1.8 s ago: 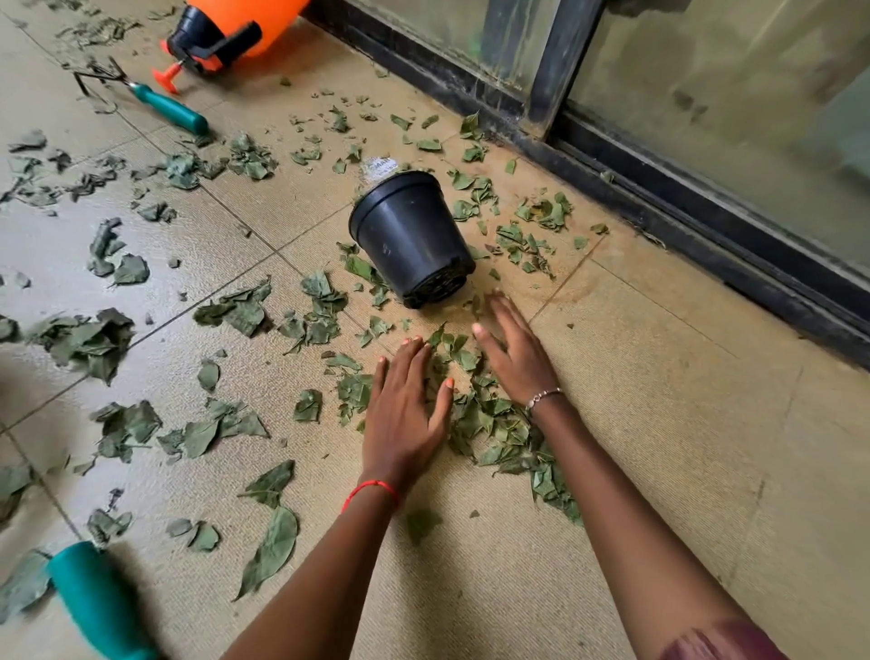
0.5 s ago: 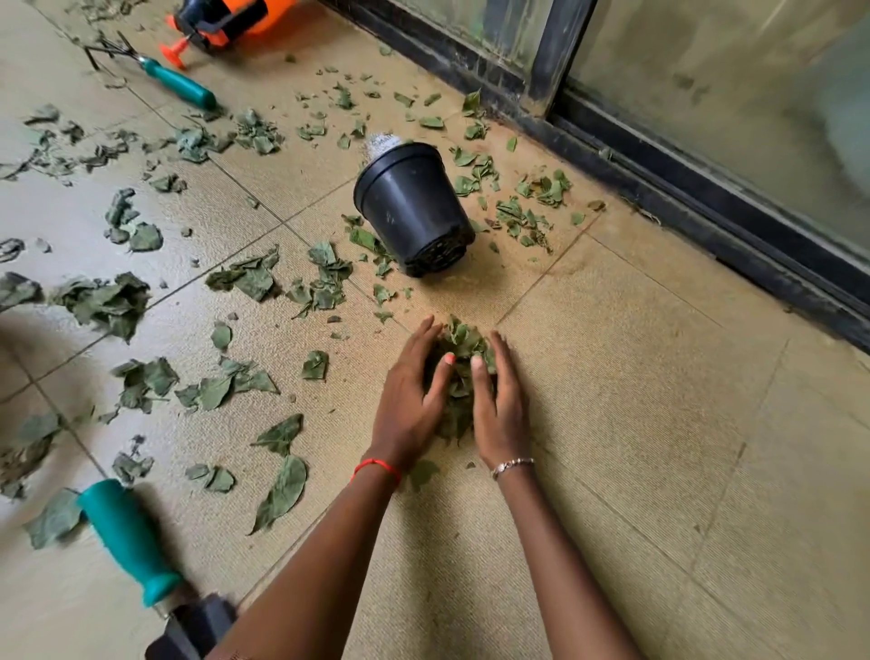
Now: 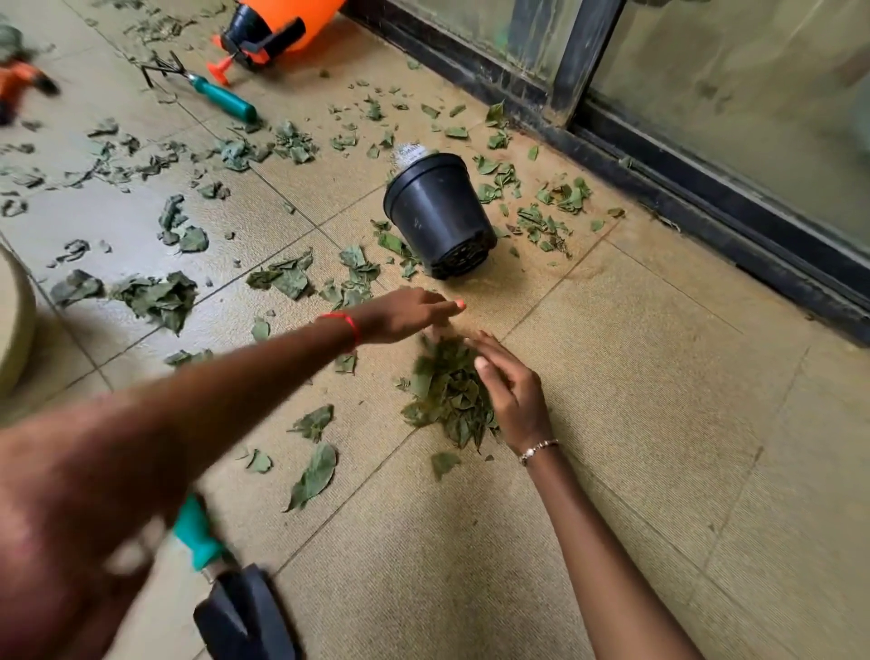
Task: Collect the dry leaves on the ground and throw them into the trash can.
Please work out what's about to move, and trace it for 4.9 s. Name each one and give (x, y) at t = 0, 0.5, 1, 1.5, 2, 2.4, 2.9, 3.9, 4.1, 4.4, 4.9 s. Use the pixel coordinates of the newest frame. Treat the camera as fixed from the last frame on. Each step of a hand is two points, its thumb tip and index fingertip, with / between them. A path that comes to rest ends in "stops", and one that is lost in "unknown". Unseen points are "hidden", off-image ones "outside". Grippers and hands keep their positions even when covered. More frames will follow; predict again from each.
bunch of dry green leaves: (450, 391) (471, 382) (450, 371) (408, 370) (398, 373) (396, 371) (391, 377) (364, 386) (376, 388) stops
left hand: (466, 303)/(454, 321) (402, 421)/(405, 369) (380, 425)/(344, 365) (368, 384)/(334, 332) (330, 413)/(268, 364) (331, 402)/(302, 345) (306, 376)/(274, 326) (342, 383)/(320, 326) (339, 368)/(314, 311) (344, 349)/(311, 293) (343, 350)/(314, 299)
right hand: (477, 354)/(465, 334) (391, 447)/(416, 379) (436, 377)/(482, 332) (401, 378)/(443, 337) (400, 378)/(445, 339) (398, 378)/(443, 340) (384, 390)/(433, 340) (378, 393)/(405, 341) (405, 347)/(435, 312) (392, 319)/(418, 286) (371, 282)/(414, 257)

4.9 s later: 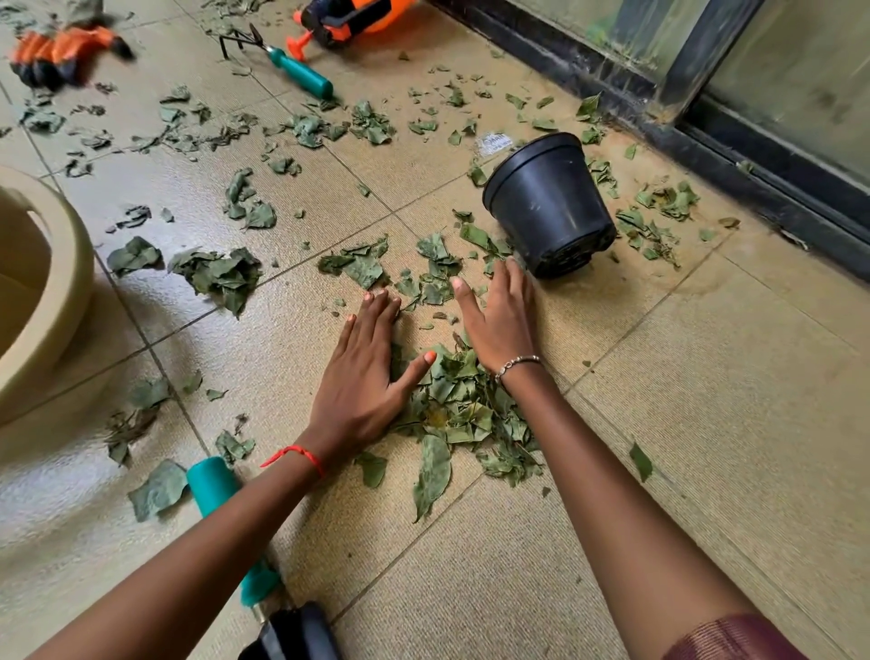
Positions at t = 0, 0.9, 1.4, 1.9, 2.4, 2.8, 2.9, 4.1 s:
bunch of dry green leaves: (459, 406) (458, 403) (453, 403) (454, 404) (443, 397) (442, 400) (442, 398) (453, 413)
left hand: (430, 352)/(392, 292) (425, 343)/(389, 287) (415, 334)/(385, 283) (387, 288)/(340, 246) (373, 277)/(343, 243) (376, 286)/(363, 258) (378, 293)/(375, 267) (449, 358)/(447, 309)
right hand: (458, 278)/(503, 254) (435, 266)/(470, 233) (422, 266)/(464, 236) (407, 235)/(429, 206) (369, 270)/(357, 240) (389, 322)/(365, 324) (417, 311)/(391, 315) (497, 382)/(516, 339)

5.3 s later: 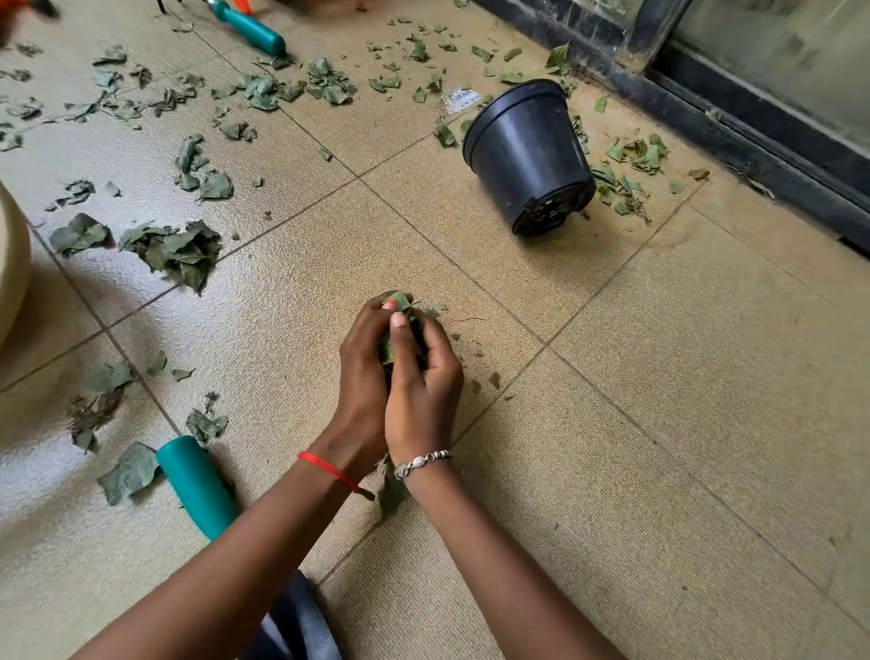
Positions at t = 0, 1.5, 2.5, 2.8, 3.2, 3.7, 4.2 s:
bunch of dry green leaves: (401, 340) (350, 353) (378, 343) (357, 356) (325, 361) (298, 362) (254, 355)
left hand: (401, 314)/(419, 302) (345, 308)/(327, 271) (386, 327)/(389, 293) (358, 327)/(361, 295) (327, 331)/(350, 313) (279, 301)/(278, 299) (240, 292)/(237, 285)
right hand: (394, 318)/(385, 309) (353, 493)/(404, 351) (394, 327)/(380, 303) (360, 328)/(350, 308) (337, 331)/(327, 272) (414, 337)/(453, 282) (327, 363)/(388, 268)

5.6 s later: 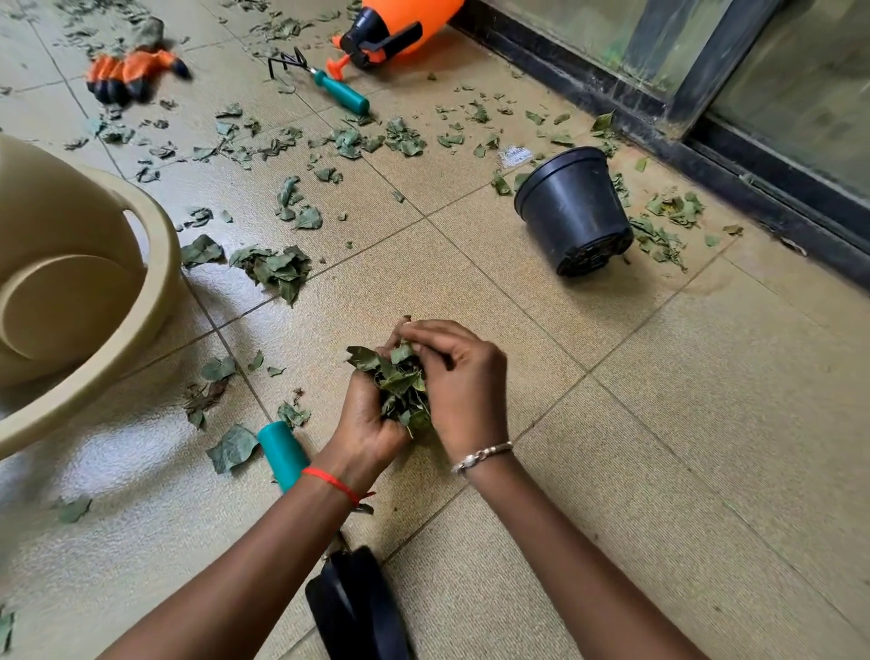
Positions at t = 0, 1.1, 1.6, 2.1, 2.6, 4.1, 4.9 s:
bunch of dry green leaves: (396, 382) (339, 368) (295, 365) (291, 361) (291, 362) (371, 389) (357, 380)
left hand: (423, 332)/(415, 334) (348, 325)/(360, 294) (299, 333)/(308, 295) (293, 333)/(305, 298) (297, 318)/(302, 299) (389, 355)/(413, 352) (352, 350)/(377, 315)
right hand: (420, 345)/(401, 328) (390, 408)/(446, 331) (350, 383)/(372, 319) (378, 391)/(360, 369) (389, 420)/(384, 372) (388, 334)/(379, 334) (398, 474)/(458, 383)

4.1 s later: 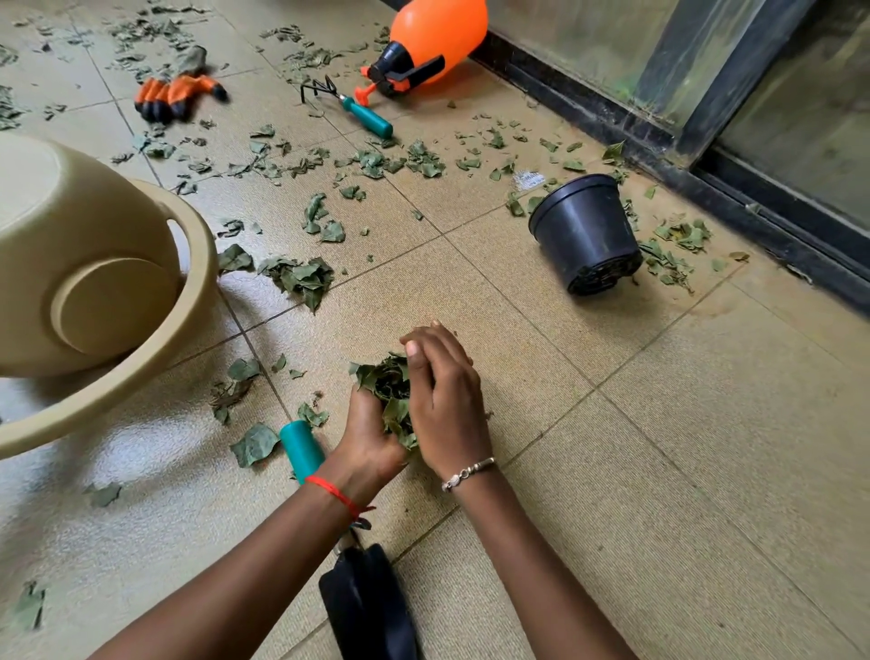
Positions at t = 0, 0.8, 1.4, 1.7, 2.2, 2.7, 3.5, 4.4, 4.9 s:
bunch of dry green leaves: (389, 392) (377, 383) (366, 378) (372, 380) (383, 385) (394, 395) (389, 383) (365, 374) (380, 379)
left hand: (406, 362)/(429, 359) (375, 353)/(396, 323) (355, 354)/(382, 330) (357, 365)/(389, 339) (382, 339)/(407, 348) (416, 369)/(424, 364) (381, 352)/(408, 332) (363, 351)/(390, 350) (378, 348)/(406, 345)
right hand: (408, 340)/(398, 341) (411, 475)/(470, 392) (418, 364)/(419, 332) (470, 417)/(436, 388) (495, 394)/(488, 380) (437, 354)/(403, 325) (461, 435)/(508, 378) (474, 492)/(461, 471) (469, 479)/(461, 472)

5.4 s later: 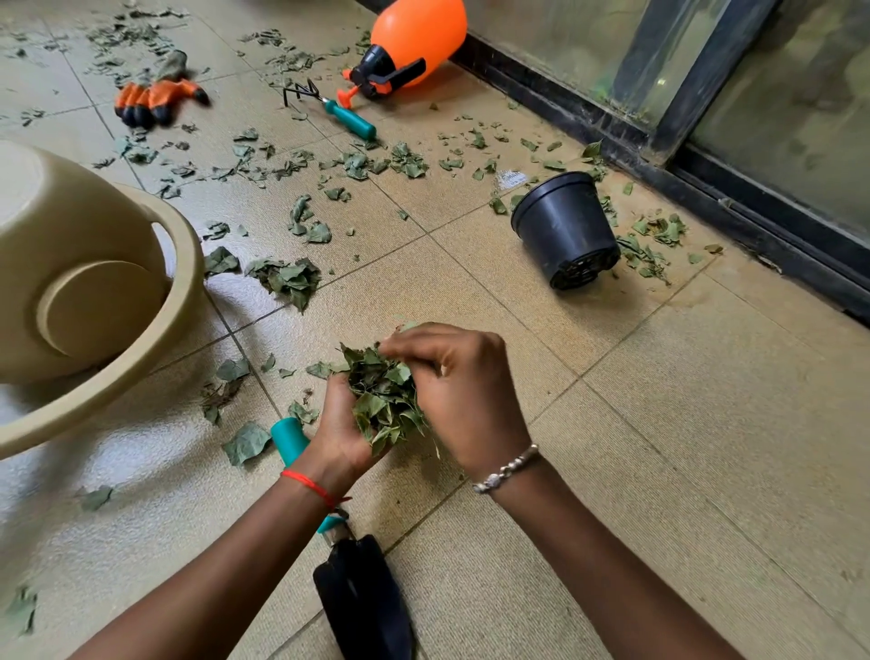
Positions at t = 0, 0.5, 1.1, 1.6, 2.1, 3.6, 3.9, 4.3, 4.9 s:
bunch of dry green leaves: (382, 395) (345, 381) (323, 384) (289, 383) (294, 382) (308, 380) (331, 387) stops
left hand: (399, 360)/(407, 358) (337, 364)/(363, 342) (319, 359)/(346, 342) (284, 357)/(313, 327) (291, 350)/(317, 327) (305, 351)/(313, 353) (342, 356)/(362, 346) unknown
right hand: (408, 353)/(387, 341) (422, 461)/(471, 393) (458, 354)/(498, 316) (346, 395)/(374, 335) (426, 437)/(396, 410) (417, 415)/(412, 408) (418, 326)/(419, 309) (353, 357)/(328, 339) (394, 454)/(431, 385)

